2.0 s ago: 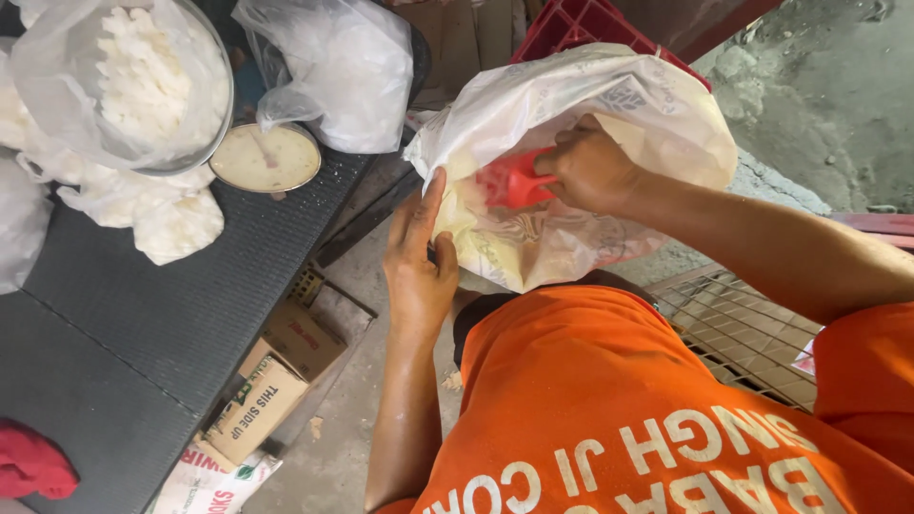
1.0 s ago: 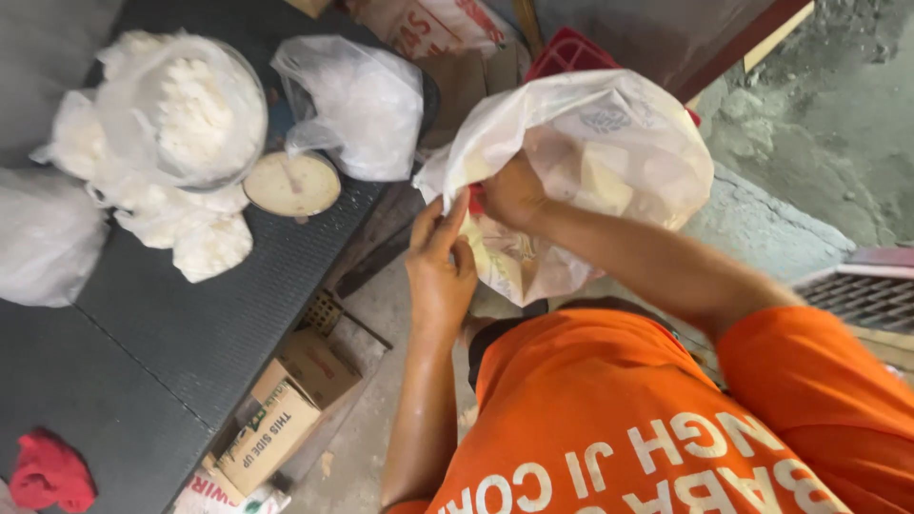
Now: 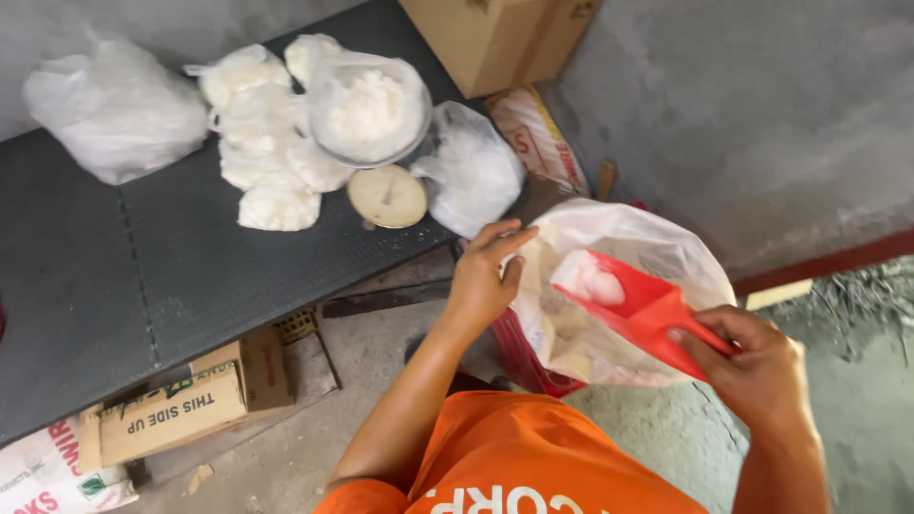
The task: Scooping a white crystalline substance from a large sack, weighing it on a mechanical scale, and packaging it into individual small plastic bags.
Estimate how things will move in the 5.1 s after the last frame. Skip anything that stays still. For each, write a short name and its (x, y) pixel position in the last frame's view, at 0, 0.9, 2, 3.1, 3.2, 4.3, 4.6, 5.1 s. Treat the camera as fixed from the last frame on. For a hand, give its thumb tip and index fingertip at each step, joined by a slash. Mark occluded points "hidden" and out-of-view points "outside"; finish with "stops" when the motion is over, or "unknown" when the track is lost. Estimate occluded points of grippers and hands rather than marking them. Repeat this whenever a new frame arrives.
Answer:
red plastic scoop: (643, 310) (426, 139) (341, 83) (580, 209) (609, 226) (667, 326) (644, 307) (613, 309)
large white sack: (617, 293) (604, 316) (604, 316) (604, 316) (604, 316) (603, 309) (617, 316) (614, 318)
left hand: (513, 259)/(530, 227) (310, 158)/(306, 118) (328, 158)/(321, 120) (461, 193)/(464, 163) (491, 200)/(497, 172) (568, 245)/(567, 231) (576, 272)/(576, 236) (564, 295)/(588, 264)
right hand: (674, 335)/(688, 323) (456, 142)/(470, 133) (353, 95)/(363, 78) (614, 243)/(620, 245) (643, 262)/(649, 263) (684, 352)/(703, 350) (658, 325)/(661, 324) (629, 324)/(626, 323)

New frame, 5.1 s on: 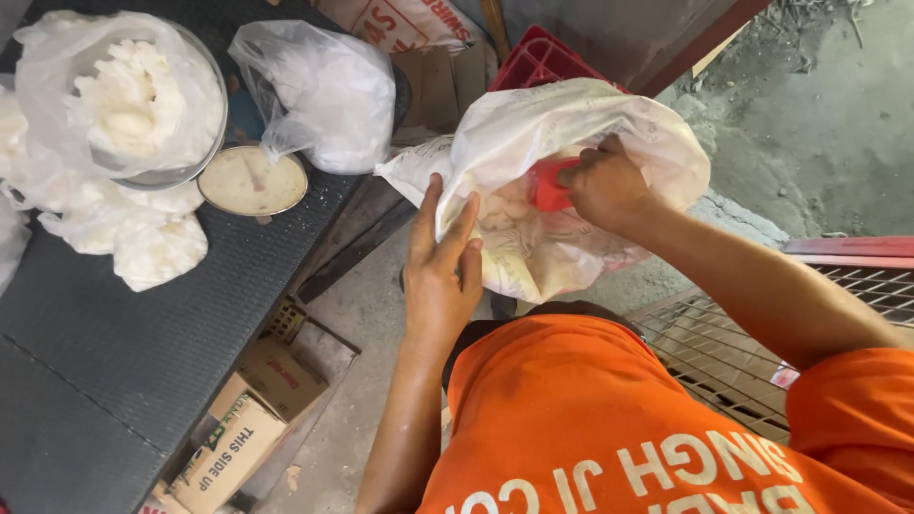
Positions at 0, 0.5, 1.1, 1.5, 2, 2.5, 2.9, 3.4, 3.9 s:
red plastic scoop: (551, 184) (570, 192) (605, 210) (585, 201) (380, 203) (125, 201) (70, 154) (31, 189) (114, 171)
large white sack: (560, 186) (558, 177) (563, 150) (555, 183) stops
left hand: (473, 240)/(475, 197) (478, 236)/(479, 190) (443, 225)/(436, 189) (383, 248)/(370, 221) (243, 275)/(206, 249) (82, 268)/(22, 244) (121, 211)/(70, 172) (137, 198)/(75, 161) (88, 239)/(2, 210)
right hand: (575, 190)/(572, 190) (591, 209)/(596, 192) (656, 227)/(669, 212) (647, 211)/(651, 196) (430, 208)/(440, 184) (145, 193)/(143, 154) (82, 145)/(53, 114) (55, 180)/(62, 172) (138, 166)/(139, 146)

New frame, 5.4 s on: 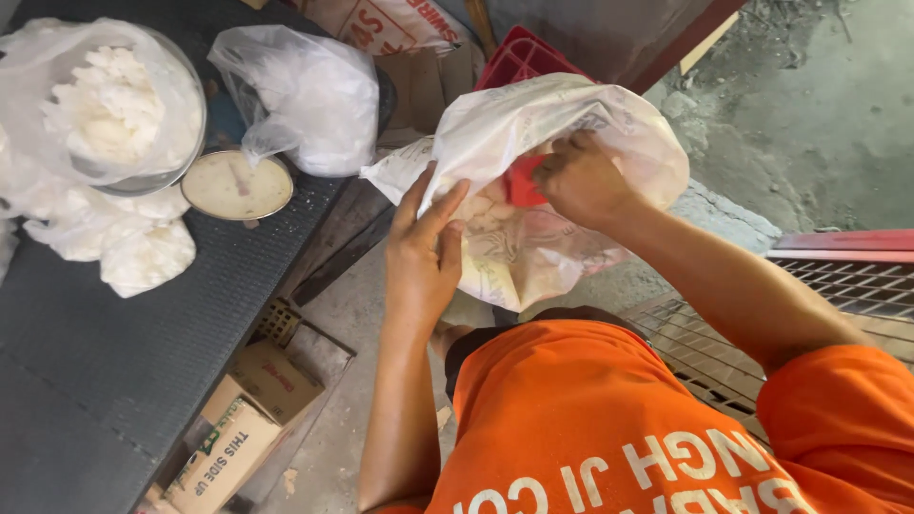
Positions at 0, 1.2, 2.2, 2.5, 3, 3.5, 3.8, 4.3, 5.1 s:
red plastic scoop: (527, 180) (553, 211) (375, 267) (175, 206) (64, 167) (47, 165) (15, 161) (150, 182) (608, 183)
left hand: (450, 223)/(462, 180) (456, 202)/(467, 163) (170, 285)/(139, 255) (67, 246)/(7, 213) (110, 215)/(42, 177) (122, 220)/(71, 179) (107, 223)/(45, 184) (53, 270)/outside (396, 221)/(390, 177)
right hand: (547, 189)/(550, 184) (599, 220)/(610, 200) (422, 265)/(418, 235) (201, 204)/(214, 174) (59, 158)/(55, 121) (68, 168)/(76, 145) (37, 159)/(34, 138) (184, 192)/(199, 181) (674, 225)/(699, 219)

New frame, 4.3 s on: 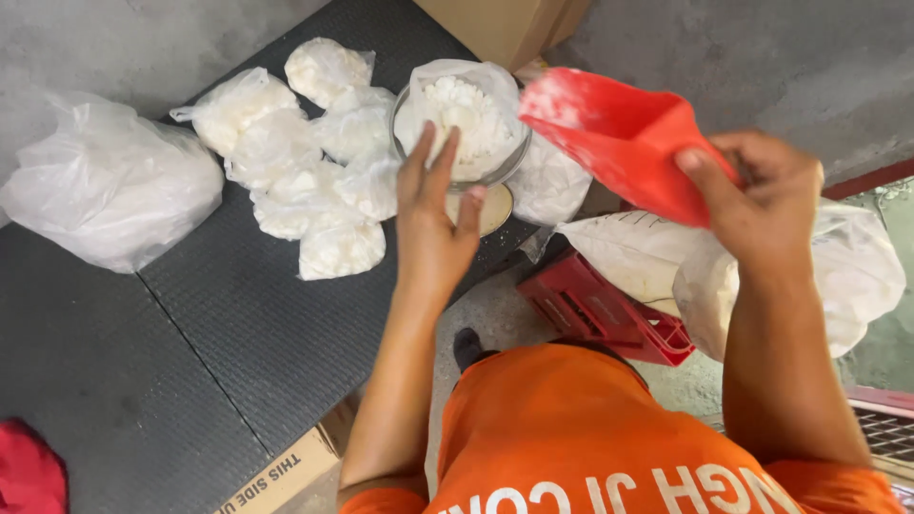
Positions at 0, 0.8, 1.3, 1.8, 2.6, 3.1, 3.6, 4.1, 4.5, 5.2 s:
red plastic scoop: (624, 140) (911, 263) (792, 242) (730, 235) (713, 259) (718, 263) (802, 291) (853, 279) (751, 194) (505, 98)
large white sack: (721, 274) (721, 274) (684, 259) (697, 259) (707, 263) (714, 264) (706, 270) (722, 271) stops
left hand: (480, 184)/(454, 125) (762, 238)/(795, 200) (756, 248)/(794, 207) (744, 240)/(801, 199) (750, 244)/(802, 202) (749, 244)/(812, 206) (744, 227)/(794, 192) (732, 217)/(758, 181) (592, 200)/(604, 158) (446, 159)/(419, 114)
right hand: (685, 155)/(693, 151) outside (798, 263)/(809, 257) (748, 253)/(745, 251) (734, 273)/(732, 263) (754, 287)/(754, 281) (855, 315)/(860, 297) outside (819, 201)/(821, 188) (532, 95)/(540, 68)

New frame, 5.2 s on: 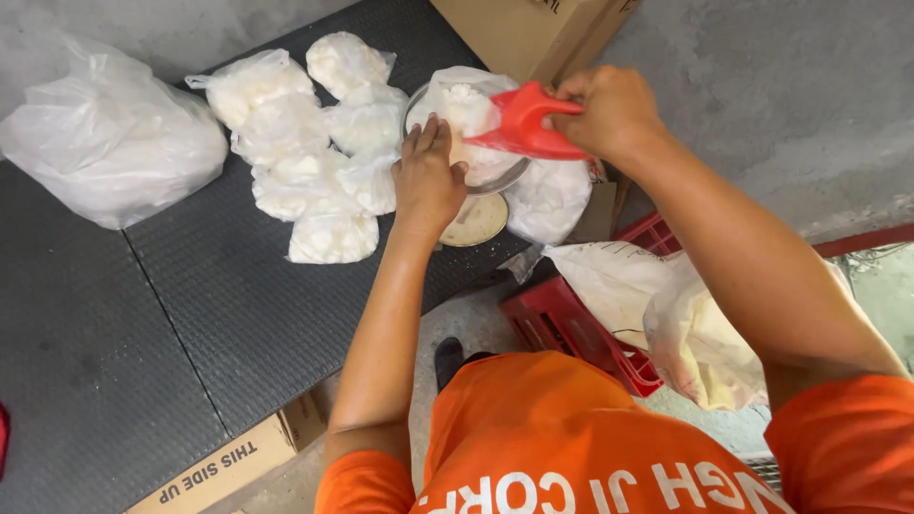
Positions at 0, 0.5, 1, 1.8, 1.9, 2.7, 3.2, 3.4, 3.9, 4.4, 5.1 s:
red plastic scoop: (526, 123) (529, 124) (535, 105) (743, 172) (799, 206) (883, 344) (766, 297) (738, 286) (758, 298) (729, 318) (744, 335)
large white sack: (693, 317) (693, 317) (693, 317) (693, 317) (693, 317) (714, 317) (691, 307) (690, 308) (696, 317) (735, 313) (737, 303)
left hand: (460, 170)/(442, 124) (451, 160)/(436, 118) (447, 164)/(428, 119) (614, 223)/(634, 185) (655, 234)/(681, 200) (760, 302)/(798, 286) (746, 307)/(772, 276) (749, 305)/(777, 273) (739, 299)/(770, 270) (791, 299)/(829, 270) (796, 298)/(830, 270)
right hand: (552, 124)/(562, 101) (562, 114)/(550, 115) (563, 106)/(563, 93) (768, 215)/(784, 213) (822, 245)/(839, 244) outside (787, 316)/(786, 313) (758, 301)/(756, 296) (785, 320)/(778, 314) (753, 337)/(746, 328) (775, 349)/(774, 336)

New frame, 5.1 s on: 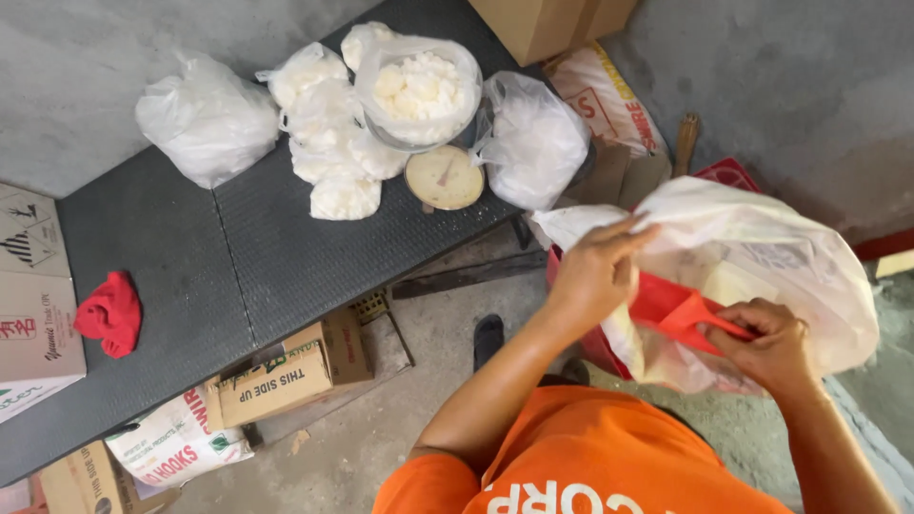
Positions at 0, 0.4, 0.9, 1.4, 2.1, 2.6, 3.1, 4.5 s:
red plastic scoop: (677, 313) (670, 305) (653, 236) (645, 247) (605, 255) (631, 268) (663, 282) (645, 257)
large white sack: (728, 283) (711, 270) (697, 262) (695, 260) (690, 261) (688, 266) (711, 278) (664, 280)
left hand: (630, 260)/(659, 229) (590, 242)/(622, 212) (576, 233)/(607, 203) (578, 234)/(609, 204) (588, 239)/(620, 210) (568, 229)/(591, 200) (610, 276)/(653, 242) (553, 271)/(578, 234)
right hand: (708, 330)/(715, 317) (688, 320)/(692, 301) (666, 251)/(666, 244) (665, 257)/(663, 252) (614, 254)/(611, 236) (667, 290)/(675, 273) (675, 301)/(680, 293) (623, 291)/(627, 281)

